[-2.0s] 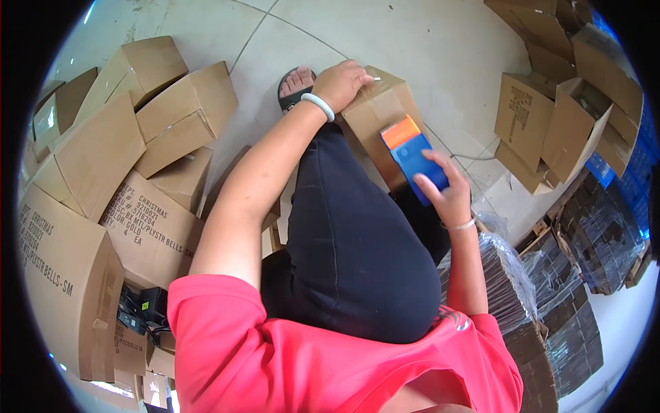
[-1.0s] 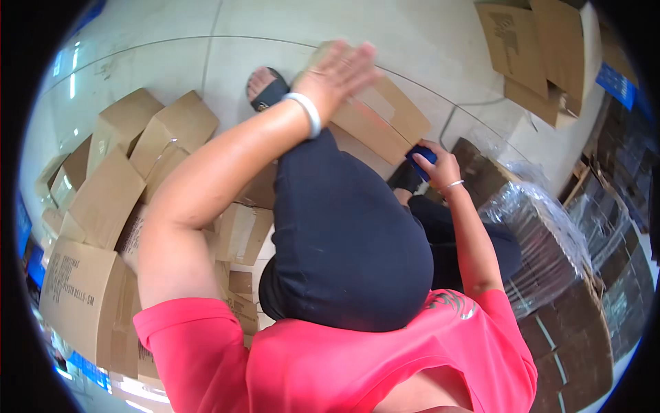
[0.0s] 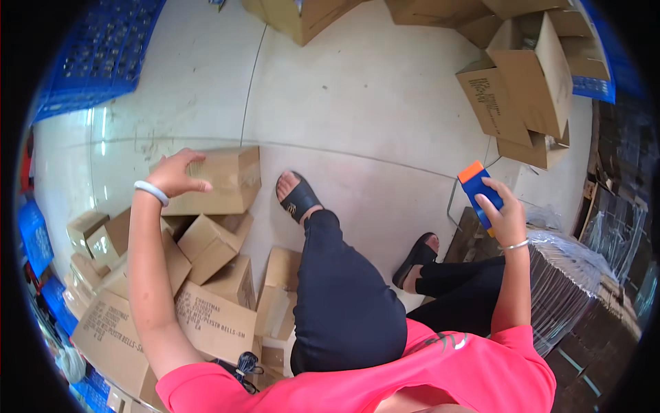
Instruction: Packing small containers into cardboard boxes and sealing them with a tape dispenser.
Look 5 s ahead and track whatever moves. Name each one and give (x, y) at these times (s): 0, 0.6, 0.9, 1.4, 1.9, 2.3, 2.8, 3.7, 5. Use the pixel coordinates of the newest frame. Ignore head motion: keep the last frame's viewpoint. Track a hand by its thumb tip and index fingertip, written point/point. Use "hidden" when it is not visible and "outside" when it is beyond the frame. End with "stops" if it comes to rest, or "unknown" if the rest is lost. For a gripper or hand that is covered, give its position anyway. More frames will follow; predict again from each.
blue and orange tape dispenser: (480, 191) (476, 182) (464, 189) (453, 221) (446, 217) (447, 179) (395, 150) (366, 154) (407, 232)
cardboard box of ornaments: (299, 14) outside (380, 157) (387, 189) (384, 185) (368, 183) (360, 194) (337, 200) (337, 200)
left hand: (204, 186)/(205, 147) (320, 49)/(324, 53) (336, 189)/(339, 186) (333, 204)/(360, 186) (355, 192)/(369, 142) (356, 176)/(353, 161) (364, 175)/(362, 172) (349, 116)/(355, 123) (290, 146)/(295, 153)
right hand: (479, 197)/(486, 181) (476, 189)/(482, 172) (461, 186)/(465, 180) (438, 227)/(440, 211) (430, 198)/(443, 202) (440, 178)/(448, 167) (399, 166)/(397, 151) (385, 171)/(384, 149) (419, 257)/(419, 233)

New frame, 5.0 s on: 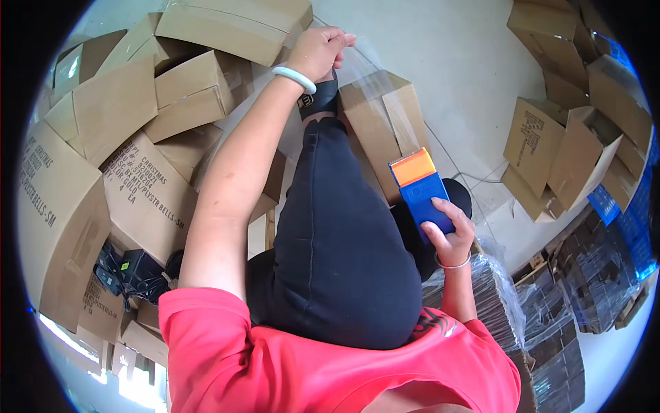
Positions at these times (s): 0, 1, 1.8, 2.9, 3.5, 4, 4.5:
blue and orange tape dispenser: (423, 193) (432, 245) hidden (512, 247) (518, 252) (502, 216) (434, 211)
cardboard box of ornaments: (384, 126) (401, 150) (397, 117) (188, 43) stops
cardboard box of ornaments: (586, 155) (586, 155) (586, 155) (581, 180) (551, 127) (449, 90) (428, 135)
left hand: (353, 41)/(350, 50) (365, 128)/(420, 126) (402, 144)/(452, 157) (607, 155)/(598, 139) (556, 199)/(552, 201) (457, 168)/(453, 167) (371, 148)/(432, 142)
right hand: (421, 224)/(435, 201) (427, 256)/(436, 244) (421, 162)/(430, 153) (508, 254)/(519, 246) (520, 254)/(526, 246) (504, 215)/(511, 209) (438, 193)/(436, 191)

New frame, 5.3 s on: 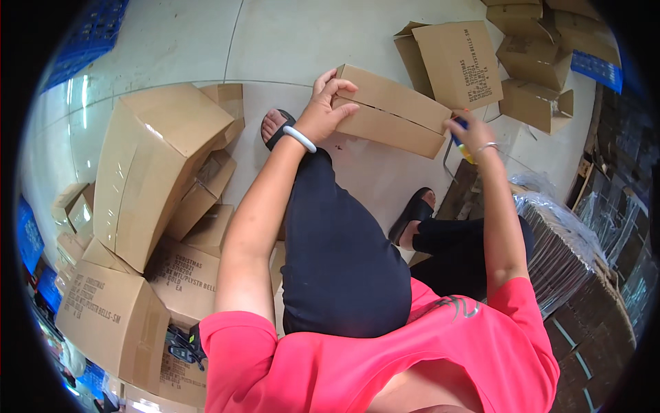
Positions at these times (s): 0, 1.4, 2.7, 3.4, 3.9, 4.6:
blue and orange tape dispenser: (461, 137) (338, 112) (382, 132) (431, 159) (426, 148) (548, 211)
cardboard box of ornaments: (392, 112) (338, 134) (354, 119) (360, 121) (350, 116) (304, 66)
left hand: (355, 109)/(352, 92) (296, 83)/(312, 90) (330, 139)/(365, 82) (374, 143)/(408, 126) (388, 145)/(423, 132) (347, 75)/(371, 27)
right hand: (450, 120)/(457, 121) (359, 131)/(353, 100) (404, 155)/(399, 124) (420, 153)/(426, 143) (415, 142)/(422, 136) (555, 208)/(559, 197)

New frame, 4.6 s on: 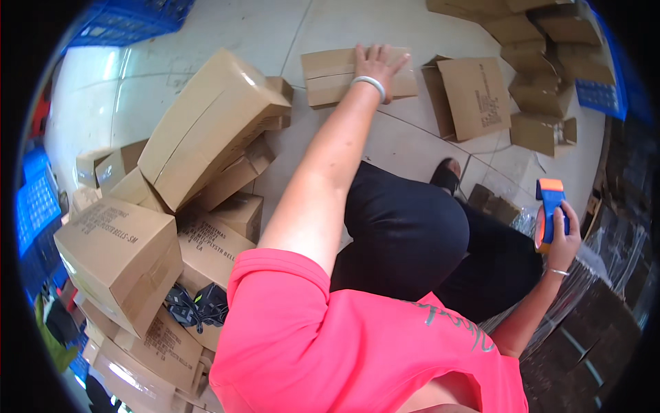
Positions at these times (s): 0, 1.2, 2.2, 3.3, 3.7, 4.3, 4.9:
blue and orange tape dispenser: (551, 213) (540, 210) (523, 211) (473, 174) (469, 165) (440, 130) (425, 140)
cardboard box of ornaments: (356, 75) (296, 143) stops
cardboard box of ornaments: (466, 97) (466, 97) (466, 97) (434, 122) (422, 138) (423, 158) (413, 153)
left hand: (385, 93)/(407, 55) (410, 113)/(399, 102) (423, 110)/(428, 80) (421, 92)/(420, 86) (405, 113)/(400, 107) (415, 133)/(417, 128) (404, 109)/(408, 119)
right hand: (556, 208)/(559, 200) (542, 219)/(550, 207) (523, 208)/(527, 204) (483, 149)/(473, 155) (459, 155)/(462, 157) (457, 137)/(458, 119) (436, 155)/(441, 133)

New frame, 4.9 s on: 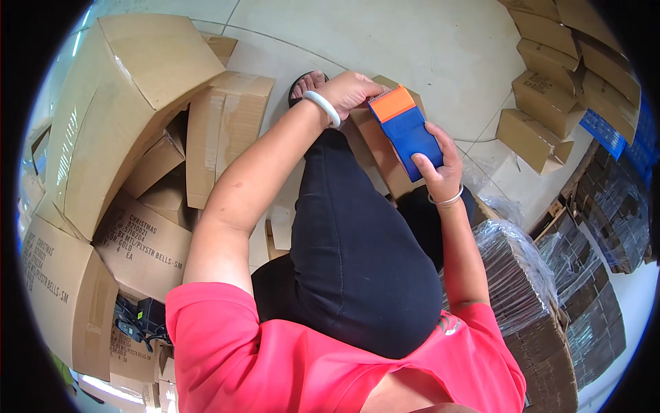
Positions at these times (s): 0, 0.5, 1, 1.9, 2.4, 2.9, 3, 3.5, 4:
blue and orange tape dispenser: (406, 131) (426, 171) (424, 168) (404, 213) (443, 175) (436, 131) (435, 129) (414, 173) (408, 170)
cardboard box of ornaments: (387, 145) (387, 127) (400, 147) (398, 145) (391, 87) (404, 79) stops
left hand: (386, 81)/(388, 95) (359, 82)/(364, 60) (370, 134)/(433, 117) (378, 168)/(433, 161) (386, 107)/(425, 112) (425, 63)/(428, 84) (416, 56)/(422, 75) (418, 121)/(409, 142) (395, 171)/(402, 163)
right hand: (415, 155)/(429, 128) (430, 188)/(442, 163) (428, 187)/(437, 162) (403, 195)/(408, 193) (448, 173)/(453, 161) (437, 169)/(460, 133) (434, 171)/(461, 135) (408, 209)/(424, 203) (411, 189)/(420, 185)

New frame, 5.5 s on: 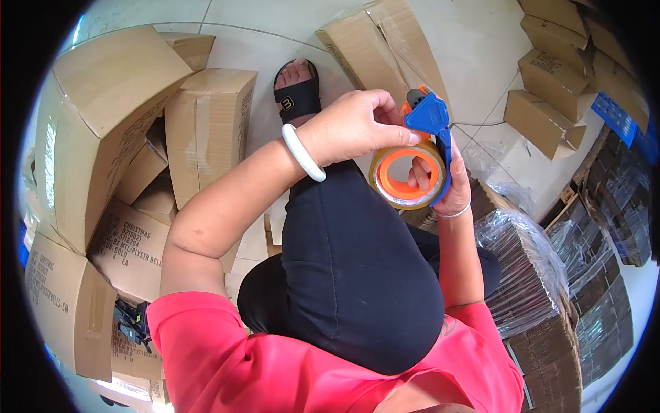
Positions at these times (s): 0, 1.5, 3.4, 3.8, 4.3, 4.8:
blue and orange tape dispenser: (415, 150) (407, 124) (413, 134) (419, 136) (477, 192) (461, 174)
cardboard box of ornaments: (384, 57) (384, 57) (384, 57) (384, 57) (384, 57) (396, 73)
left hand: (415, 140)/(397, 130) (381, 103)/(392, 95) (381, 63)/(362, 84) (405, 72)/(394, 82) outside (342, 16)/(340, 18)
right hand: (463, 162)/(425, 118) (398, 165)/(416, 118) (386, 181)/(444, 124) (406, 198)/(434, 102) (482, 237)/(486, 168) (464, 207)/(476, 149)

